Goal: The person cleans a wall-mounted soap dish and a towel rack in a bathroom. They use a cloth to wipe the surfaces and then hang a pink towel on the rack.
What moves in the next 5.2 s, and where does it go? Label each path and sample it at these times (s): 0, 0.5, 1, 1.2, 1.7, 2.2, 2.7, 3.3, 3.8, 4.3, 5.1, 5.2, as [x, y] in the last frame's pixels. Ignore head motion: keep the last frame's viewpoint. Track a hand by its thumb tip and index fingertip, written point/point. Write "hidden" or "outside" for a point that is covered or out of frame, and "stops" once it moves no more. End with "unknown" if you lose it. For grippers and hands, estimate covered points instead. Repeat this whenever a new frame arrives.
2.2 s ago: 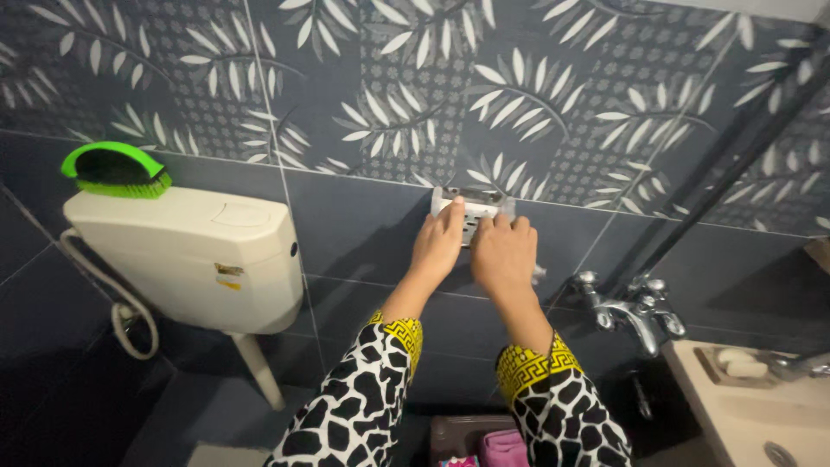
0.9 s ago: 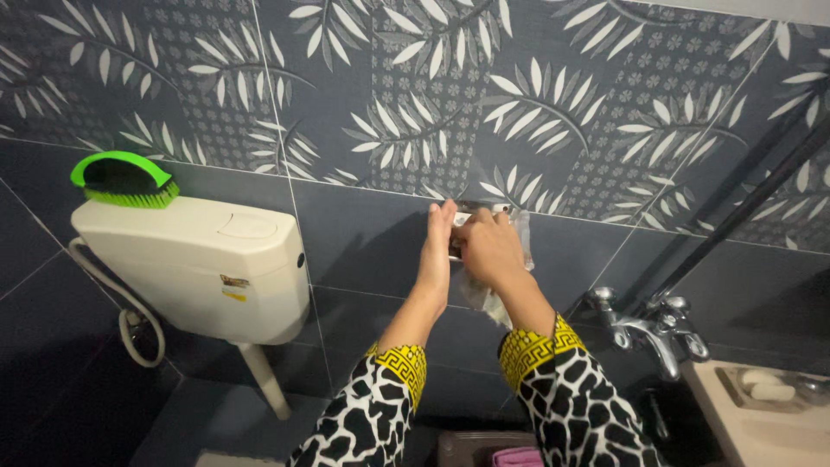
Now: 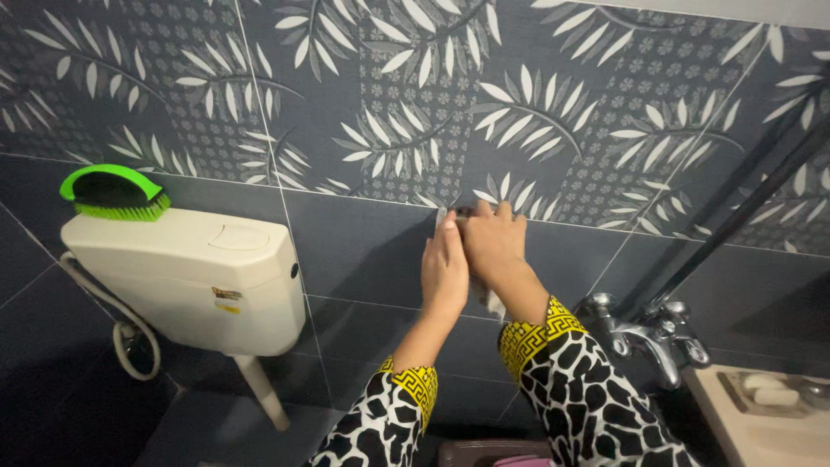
grey cleaning cloth: [492, 298] [494, 295] [501, 314] [505, 310] [462, 289] [508, 290] [533, 291] [469, 242] [456, 235] [472, 268] [474, 287] [476, 295]
left hand: [448, 225]/[453, 211] [466, 235]/[459, 218] [463, 233]/[458, 218] [458, 231]/[456, 215] [434, 220]/[454, 218] [495, 231]/[509, 242] [477, 265]/[475, 273] [446, 244]/[443, 226] [429, 242]/[436, 225] [437, 248]/[440, 226] stops
right hand: [461, 234]/[464, 227] [491, 236]/[500, 233] [506, 255]/[516, 255] [513, 260]/[519, 268] [479, 252]/[465, 250] [546, 233]/[529, 222] [583, 255]/[583, 255] [462, 252]/[492, 227] [448, 246]/[454, 220] [484, 238]/[477, 225] [456, 248]/[463, 231] [479, 247]/[485, 237]

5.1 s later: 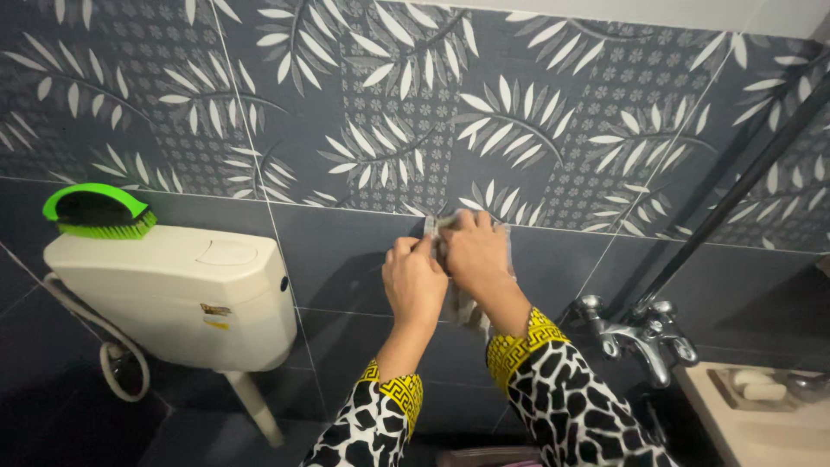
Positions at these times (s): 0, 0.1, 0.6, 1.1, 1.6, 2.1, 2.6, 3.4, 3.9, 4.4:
grey cleaning cloth: [463, 296] [465, 304] [474, 348] [450, 331] [468, 278] [460, 302] [478, 347] [482, 287] [455, 292] [468, 315]
right hand: [444, 257]/[451, 241] [467, 255]/[473, 245] [476, 271]/[484, 269] [452, 269]/[449, 262] [463, 257]/[467, 237] [449, 250]/[452, 233] [479, 266]/[480, 252] [456, 251]/[466, 240] [448, 257]/[459, 229] [474, 262]/[490, 261]

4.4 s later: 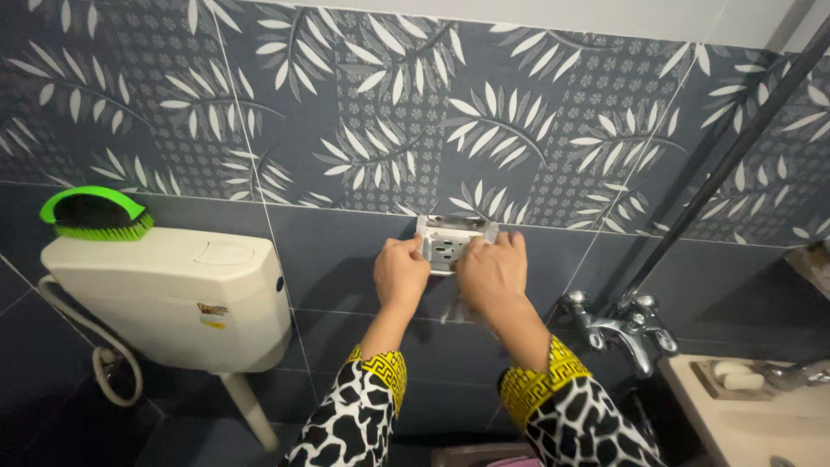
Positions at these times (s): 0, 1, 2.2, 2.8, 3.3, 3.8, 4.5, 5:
grey cleaning cloth: [459, 309] [441, 300] [501, 324] [491, 270] [492, 269] [470, 306] [452, 284] [471, 327]
right hand: [464, 257]/[480, 257] [435, 235]/[433, 227] [486, 249]/[489, 249] [439, 254]/[443, 233] [444, 257]/[435, 249] [469, 274]/[459, 264] [459, 254]/[460, 247] [465, 247]/[467, 242]

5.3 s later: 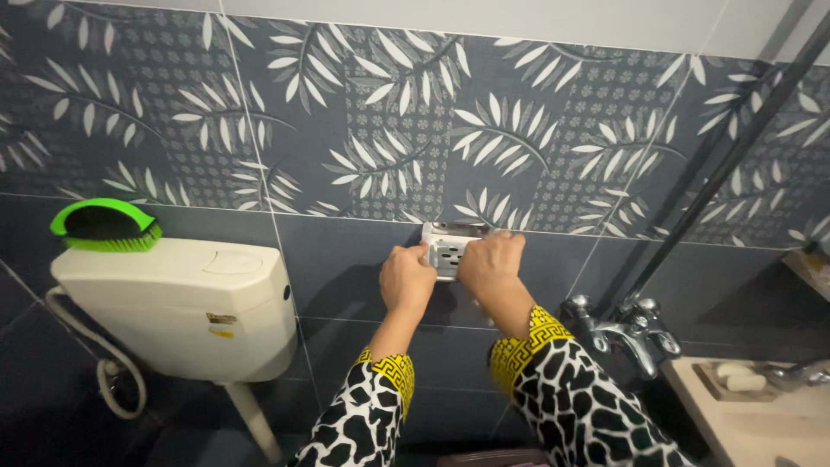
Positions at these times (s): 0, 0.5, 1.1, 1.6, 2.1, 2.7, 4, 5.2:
grey cleaning cloth: [477, 305] [474, 333] [463, 306] [463, 332] [500, 375] [567, 461] outside outside
left hand: [423, 252]/[424, 244] [424, 249]/[425, 244] [417, 261]/[423, 248] [480, 261]/[471, 252] [509, 289]/[496, 295] [585, 387]/[571, 385] outside outside
right hand: [471, 257]/[479, 257] [457, 266]/[471, 270] [479, 260]/[462, 259] [488, 272]/[472, 266] [522, 332]/[521, 325] [569, 457]/[554, 449] outside outside

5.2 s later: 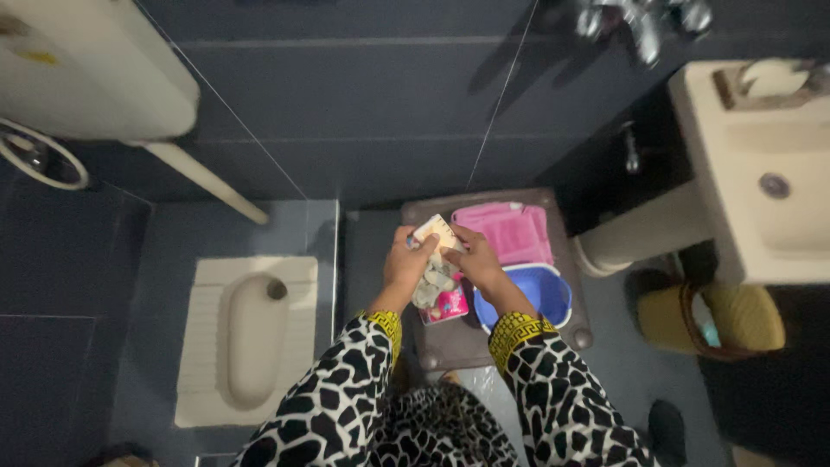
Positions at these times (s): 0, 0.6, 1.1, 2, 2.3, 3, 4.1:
grey cleaning cloth: [433, 282] [447, 212] [377, 124] [304, 9] outside outside outside
white and orange Lux soap pack: [437, 237] [468, 135] outside outside outside outside outside
left hand: [436, 238]/[412, 230] [444, 135]/[414, 125] outside outside outside outside outside
right hand: [441, 253]/[439, 231] [471, 186]/[498, 112] [405, 20]/outside outside outside outside outside

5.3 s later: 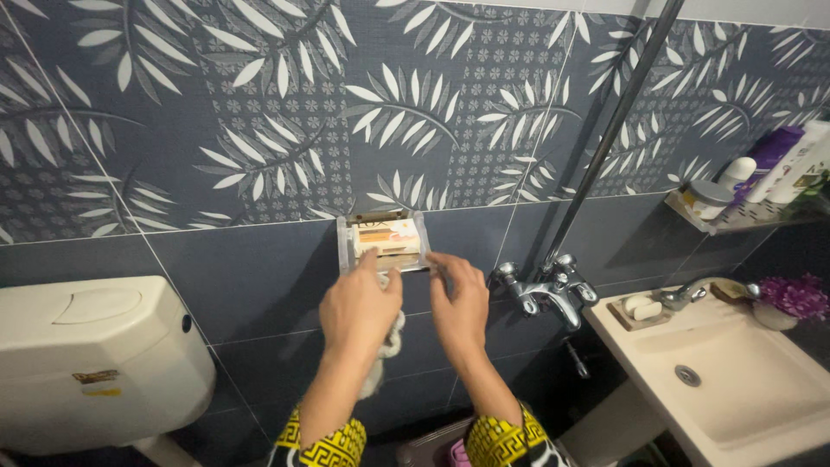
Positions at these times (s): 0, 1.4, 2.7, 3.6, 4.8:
grey cleaning cloth: [385, 344] [593, 435] outside outside [722, 428]
left hand: [394, 269]/[372, 250] [586, 423]/[568, 395] outside [592, 458]/[578, 462] [709, 454]/[711, 436]
right hand: [436, 276]/[431, 256] [620, 405]/[605, 408] outside outside/[593, 466] [723, 446]/[732, 434]

